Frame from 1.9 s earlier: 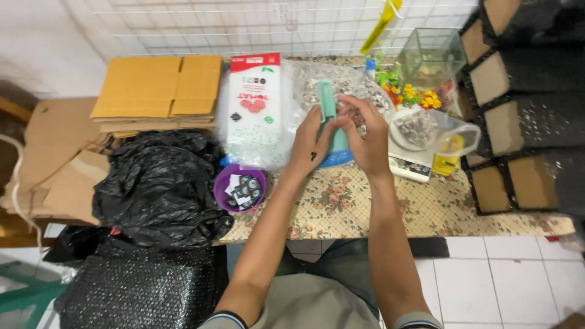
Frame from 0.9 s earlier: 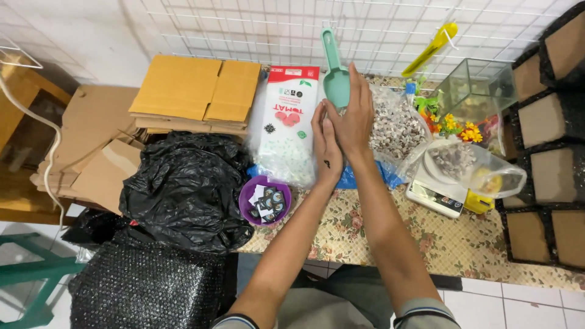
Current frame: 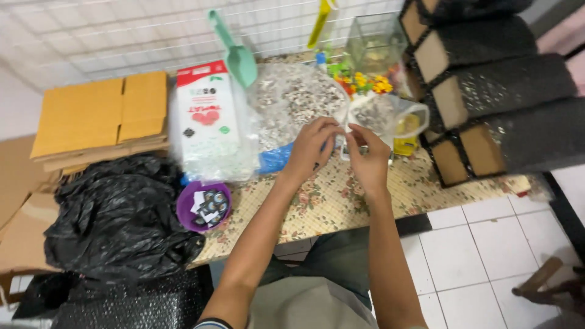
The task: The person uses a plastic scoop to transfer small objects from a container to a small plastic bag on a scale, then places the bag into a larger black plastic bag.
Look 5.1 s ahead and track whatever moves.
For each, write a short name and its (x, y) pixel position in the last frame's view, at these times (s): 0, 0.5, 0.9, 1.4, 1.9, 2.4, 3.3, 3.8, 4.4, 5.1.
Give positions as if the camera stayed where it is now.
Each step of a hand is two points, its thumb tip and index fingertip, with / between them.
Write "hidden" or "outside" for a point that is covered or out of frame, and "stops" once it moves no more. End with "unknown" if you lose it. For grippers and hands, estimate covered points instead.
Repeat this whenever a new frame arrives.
small clear bag of pebbles: (386, 114) (388, 113) (377, 109) (279, 94) (273, 96) (270, 105) (273, 120) (270, 126) (274, 128) (280, 123)
left hand: (335, 136)/(345, 132) (375, 138)/(385, 131) (366, 115)/(369, 106) (272, 102)/(242, 86) (276, 105)/(272, 106) (262, 107)/(247, 86) (265, 108)/(269, 101) (252, 103)/(253, 97) (251, 103)/(250, 94) (256, 105)/(260, 101)
right hand: (346, 135)/(349, 125) (404, 147)/(399, 145) (377, 123)/(401, 104) (289, 96)/(284, 97) (282, 100)/(282, 91) (279, 104)/(275, 101) (269, 105)/(270, 112) (263, 109)/(265, 117) (271, 107)/(272, 119) (278, 105)/(278, 118)

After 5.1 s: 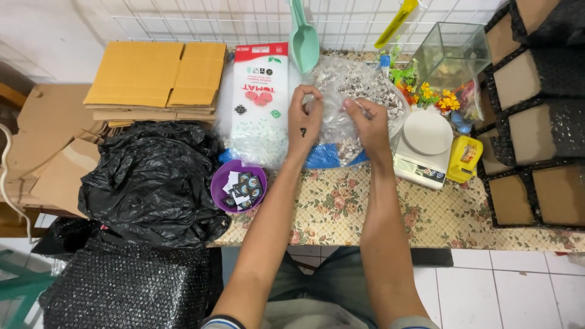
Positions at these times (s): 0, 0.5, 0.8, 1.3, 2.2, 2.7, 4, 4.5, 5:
small clear bag of pebbles: (336, 121) (336, 122) (345, 111) (339, 112) (345, 114) (347, 113) (347, 116) (341, 124) (346, 126)
left hand: (319, 96)/(323, 93) (311, 93)/(315, 88) (344, 98)/(329, 88) (319, 92)/(318, 82) (317, 94)/(324, 83) (321, 104)/(330, 94) (335, 117)/(327, 77) (319, 90)/(315, 90) (329, 93)/(319, 78)
right hand: (341, 101)/(337, 115) (344, 103)/(342, 115) (368, 90)/(356, 97) (354, 91)/(349, 99) (362, 92)/(356, 99) (368, 93)/(363, 93) (361, 97)/(356, 100) (346, 115)/(346, 120) (350, 116)/(353, 117)

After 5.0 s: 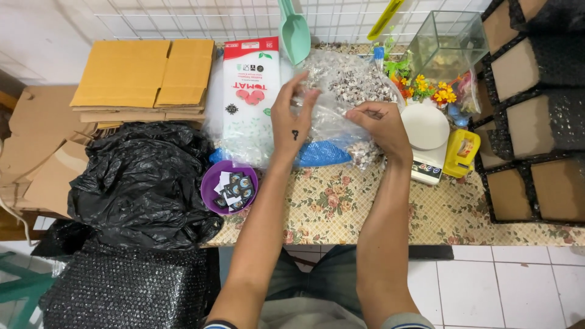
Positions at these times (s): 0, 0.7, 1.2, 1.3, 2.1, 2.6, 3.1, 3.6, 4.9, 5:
small clear bag of pebbles: (336, 122) (335, 103) (331, 98) (329, 99) (348, 100) (339, 93) (332, 94) (332, 92) (330, 89) (325, 90)
left hand: (317, 89)/(308, 73) (310, 87)/(310, 87) (300, 84)/(283, 62) (311, 89)/(297, 75) (327, 100)/(337, 105) (312, 95)/(322, 99) (318, 91)/(318, 85) (310, 103)/(313, 97) (324, 91)/(314, 83) (315, 87)/(314, 94)
right hand: (340, 112)/(344, 113) (354, 93)/(357, 92) (353, 97)/(354, 106) (346, 98)/(350, 103) (352, 79)/(381, 46) (397, 73)/(389, 53) (337, 95)/(332, 95) (349, 95)/(347, 90) (350, 107)/(339, 88) (353, 92)/(338, 83)

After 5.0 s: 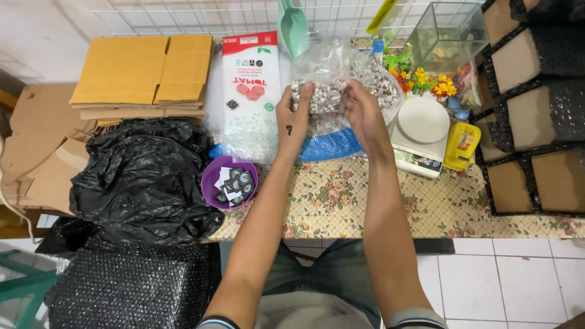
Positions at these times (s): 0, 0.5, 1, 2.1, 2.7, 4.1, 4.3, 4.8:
small clear bag of pebbles: (322, 84) (330, 92) (331, 102) (330, 109) (332, 103) (303, 118) stops
black plastic bag: (144, 176) (144, 176) (144, 176) (144, 176) (144, 176) (137, 181) (112, 195) (129, 119)
left hand: (312, 80)/(311, 88) (319, 89)/(308, 72) (313, 112)/(323, 88) (320, 97)/(319, 97) (317, 97)/(317, 91) (146, 176)/(149, 173) (116, 173)/(119, 172) (175, 152)/(175, 145)
right hand: (351, 85)/(335, 77) (341, 95)/(345, 89) (354, 93)/(347, 83) (340, 91)/(336, 90) (347, 83)/(345, 87) (171, 161)/(163, 158) (143, 170)/(136, 162) (223, 106)/(209, 94)

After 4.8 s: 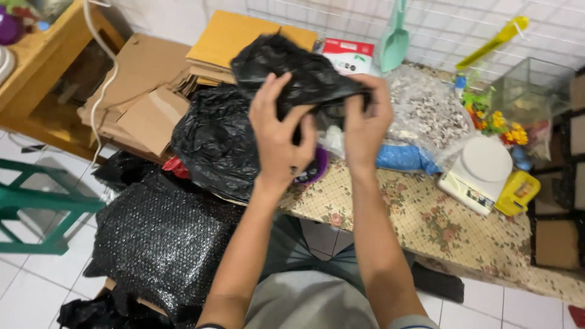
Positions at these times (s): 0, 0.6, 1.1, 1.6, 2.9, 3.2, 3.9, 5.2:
small clear bag of pebbles: (395, 123) hidden hidden hidden (400, 124) (388, 121) (395, 124) (456, 125)
black plastic bag: (297, 78) (409, 119) (420, 143) (415, 131) (350, 99) (312, 77) (348, 78) (421, 116)
left hand: (307, 115)/(310, 109) (379, 121)/(395, 91) (419, 133)/(408, 114) (383, 112)/(388, 111) (328, 101)/(299, 67) (287, 81)/(249, 65) (343, 78)/(286, 59) (415, 136)/(404, 85)
right hand: (352, 90)/(350, 77) (421, 124)/(425, 116) (449, 128)/(455, 110) (447, 129)/(433, 123) (398, 125)/(400, 108) (390, 140)/(394, 112) (398, 143)/(398, 129) (432, 111)/(446, 96)

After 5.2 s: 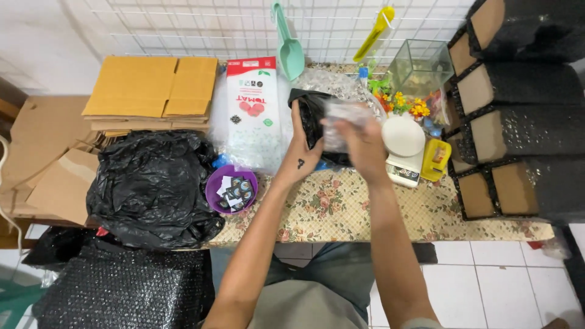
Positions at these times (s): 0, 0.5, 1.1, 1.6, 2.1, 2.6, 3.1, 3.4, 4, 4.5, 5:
small clear bag of pebbles: (344, 124) (323, 136) (302, 142) (318, 133) hidden hidden hidden hidden hidden hidden hidden
black plastic bag: (318, 121) (321, 130) (321, 127) (314, 119) (325, 126) (311, 120) (311, 119) (318, 118) (326, 95) (338, 75) (333, 82)
left hand: (319, 140)/(294, 97) (291, 155)/(288, 108) (292, 156)/(289, 107) (307, 132)/(308, 120) (326, 142)/(319, 145) (262, 119)/(271, 110) (258, 128)/(266, 117) (263, 89)/(271, 94) (265, 110)/(261, 96) (302, 91)/(297, 87) (306, 88)/(283, 89)
right hand: (320, 116)/(330, 99) (328, 138)/(323, 136) (307, 146)/(297, 140) (340, 129)/(358, 102) (368, 127)/(388, 89) (332, 137)/(337, 124) (326, 127)/(327, 108) (342, 114)/(343, 107) (343, 103)/(343, 95) (359, 83)/(360, 80) (336, 95)/(350, 96)

